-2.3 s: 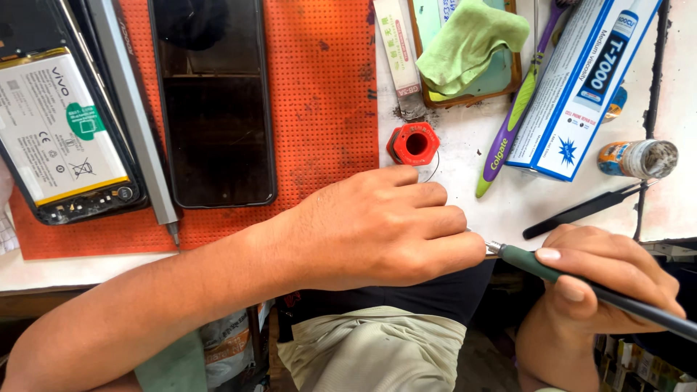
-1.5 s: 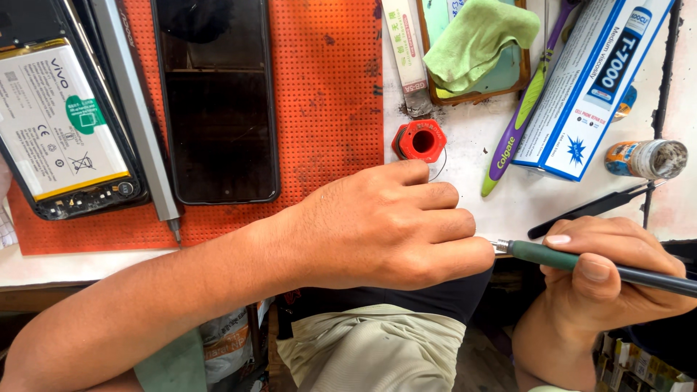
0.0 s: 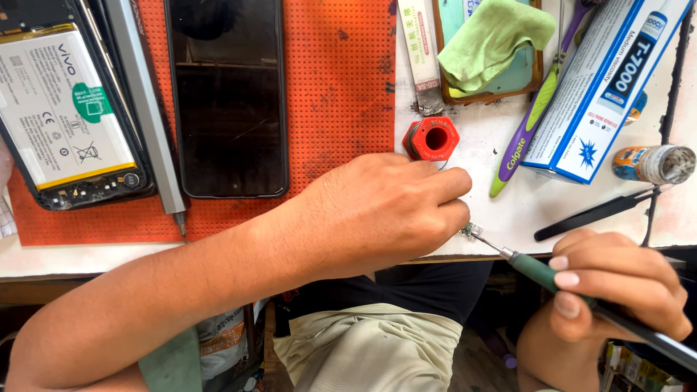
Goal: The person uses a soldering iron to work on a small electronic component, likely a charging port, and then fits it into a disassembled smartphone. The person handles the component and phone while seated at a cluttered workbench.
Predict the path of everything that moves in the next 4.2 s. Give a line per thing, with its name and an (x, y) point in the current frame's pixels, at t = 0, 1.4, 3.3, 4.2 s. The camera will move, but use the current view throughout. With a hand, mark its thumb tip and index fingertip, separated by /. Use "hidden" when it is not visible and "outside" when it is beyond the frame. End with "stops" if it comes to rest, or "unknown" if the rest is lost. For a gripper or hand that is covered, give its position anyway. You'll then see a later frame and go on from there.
soldering iron with green grip: (588, 301) (555, 310) (564, 310) (607, 330)
small green charging port circuit board: (469, 230) (469, 213) hidden (468, 222)
right hand: (557, 287)/(575, 266) (515, 287)/(545, 278) (524, 285)/(549, 276) (571, 309)/(580, 285)

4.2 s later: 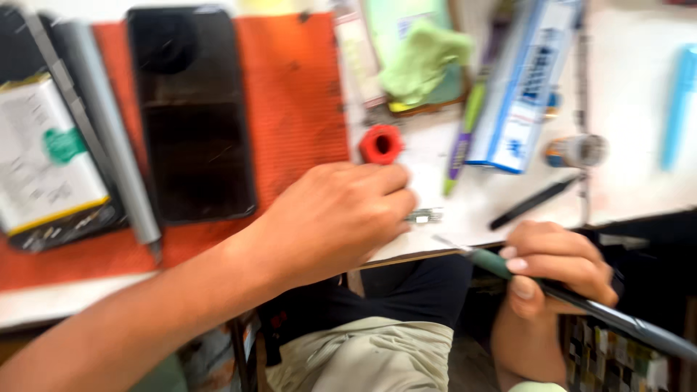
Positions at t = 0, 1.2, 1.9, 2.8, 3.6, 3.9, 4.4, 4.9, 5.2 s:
soldering iron with green grip: (555, 290) (564, 274) (553, 269) (566, 270) (571, 255) (559, 267) (557, 263) stops
small green charging port circuit board: (420, 217) (425, 216) (433, 212) (439, 197) (436, 216) stops
left hand: (404, 232)/(387, 217) (414, 215)/(402, 204) (409, 202)/(404, 201) (428, 233)/(407, 208) (429, 241)/(424, 213) (427, 239)/(430, 204) (432, 233)/(451, 188) (434, 237)/(447, 194) (432, 237)/(444, 194)
right hand: (522, 278)/(528, 256) (523, 255)/(525, 232) (519, 253)/(522, 228) (538, 260)/(542, 234) (543, 238)/(542, 222) (531, 256)/(533, 234) (530, 252)/(534, 232) stops

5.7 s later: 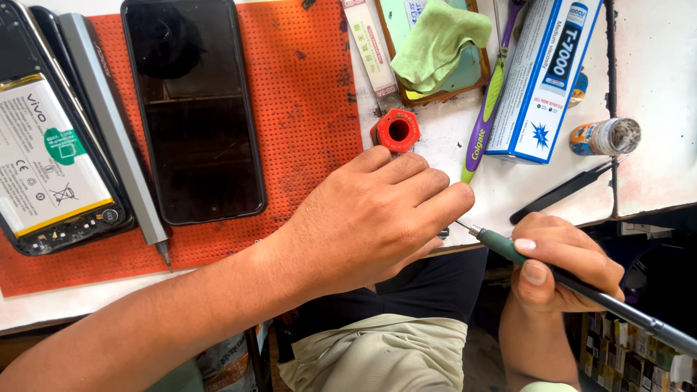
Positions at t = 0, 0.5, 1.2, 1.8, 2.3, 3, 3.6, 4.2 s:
soldering iron with green grip: (564, 278) (562, 278) (557, 283) (553, 287) (558, 285) (559, 285) (558, 287) (583, 294)
small green charging port circuit board: (444, 231) (442, 230) (439, 230) (442, 229) (445, 229) (446, 223) (446, 220) (459, 228)
left hand: (436, 241)/(449, 204) (433, 239)/(448, 202) (432, 240)/(445, 203) (433, 237)/(443, 203) (433, 234)/(439, 204) (427, 242)/(422, 215) (429, 243)/(423, 214) (436, 226)/(441, 211)
right hand: (533, 261)/(539, 240) (531, 264)/(537, 240) (522, 265)/(530, 243) (520, 267)/(532, 246) (526, 265)/(536, 246) (525, 265)/(535, 246) (521, 265)/(532, 245) (548, 273)/(549, 249)

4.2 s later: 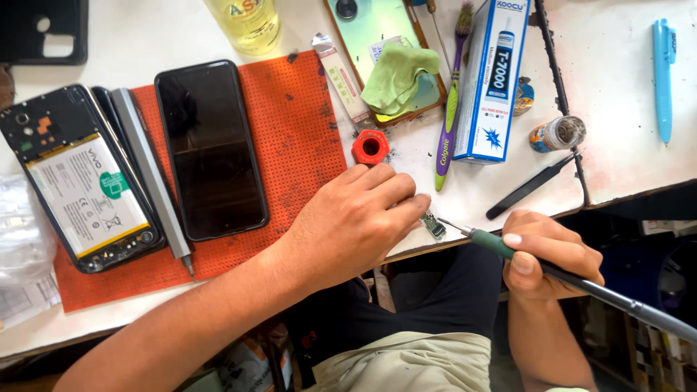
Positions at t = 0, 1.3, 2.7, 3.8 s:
soldering iron with green grip: (555, 271) (547, 271) (636, 308) hidden
small green charging port circuit board: (431, 222) (439, 226) (448, 229) hidden
left hand: (411, 223)/(413, 209) (407, 220)/(422, 205) (425, 226)/(428, 216) unknown
right hand: (519, 255)/(521, 235) (511, 249)/(511, 235) (622, 296)/(616, 274) outside

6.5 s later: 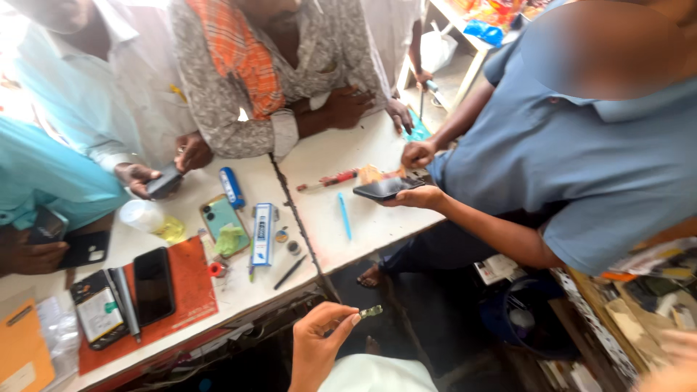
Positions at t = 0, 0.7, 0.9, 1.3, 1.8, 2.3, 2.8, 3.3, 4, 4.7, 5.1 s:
small green charging port circuit board: (370, 311) (214, 320) (175, 309) (194, 273) (178, 237) (163, 235) (120, 263) (124, 301) (121, 258) (127, 252) (132, 251)
opened Vivo phone with exposed battery: (98, 310) (98, 310) (98, 310) (98, 310) (95, 296) (81, 297) (117, 229) (108, 224) (102, 215) (111, 212) (119, 210)
left hand: (355, 321)/(356, 314) (206, 323)/(208, 317) (148, 309)/(152, 301) (89, 286)/(73, 289) (109, 296)/(56, 304) (65, 296)/(54, 295) (94, 250)/(88, 225) (80, 247)/(80, 217) (80, 261)/(60, 212) (90, 259)/(70, 209) (97, 256)/(81, 207)
right hand: (636, 329)/(631, 311) (209, 326)/(210, 313) (195, 314)/(193, 304) (196, 280)/(194, 273) (178, 247)/(175, 233) (170, 246)/(161, 232) (130, 263)/(117, 258) (140, 279)/(122, 280) (137, 257)/(119, 256) (141, 253)/(126, 248) (146, 251)/(132, 248)

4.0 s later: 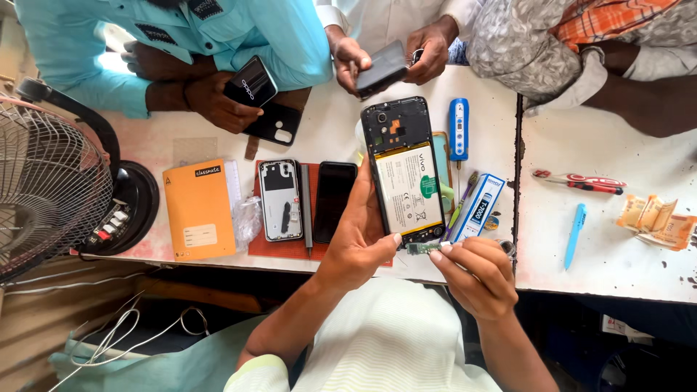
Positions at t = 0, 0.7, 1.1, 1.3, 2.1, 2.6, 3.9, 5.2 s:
small green charging port circuit board: (423, 247) (419, 235) (423, 236) (425, 232) (425, 227) (428, 226) (373, 231) (397, 208)
opened Vivo phone with exposed battery: (404, 172) (410, 169) (417, 169) (416, 166) (413, 165) (411, 166) (286, 204) (280, 209)
left hand: (395, 241)/(375, 153) (399, 239)/(382, 151) (404, 236)/(389, 152) (405, 237)/(388, 151) (408, 234)/(382, 152) (410, 231)/(378, 153) (285, 226)/(263, 203) (395, 212)/(394, 199)
right hand: (434, 251)/(434, 253) (429, 241)/(430, 237) (433, 241)/(435, 239) (434, 239)/(435, 234) (440, 227)/(448, 200) (444, 226)/(449, 201) (389, 236)/(388, 228) (419, 218)/(426, 206)

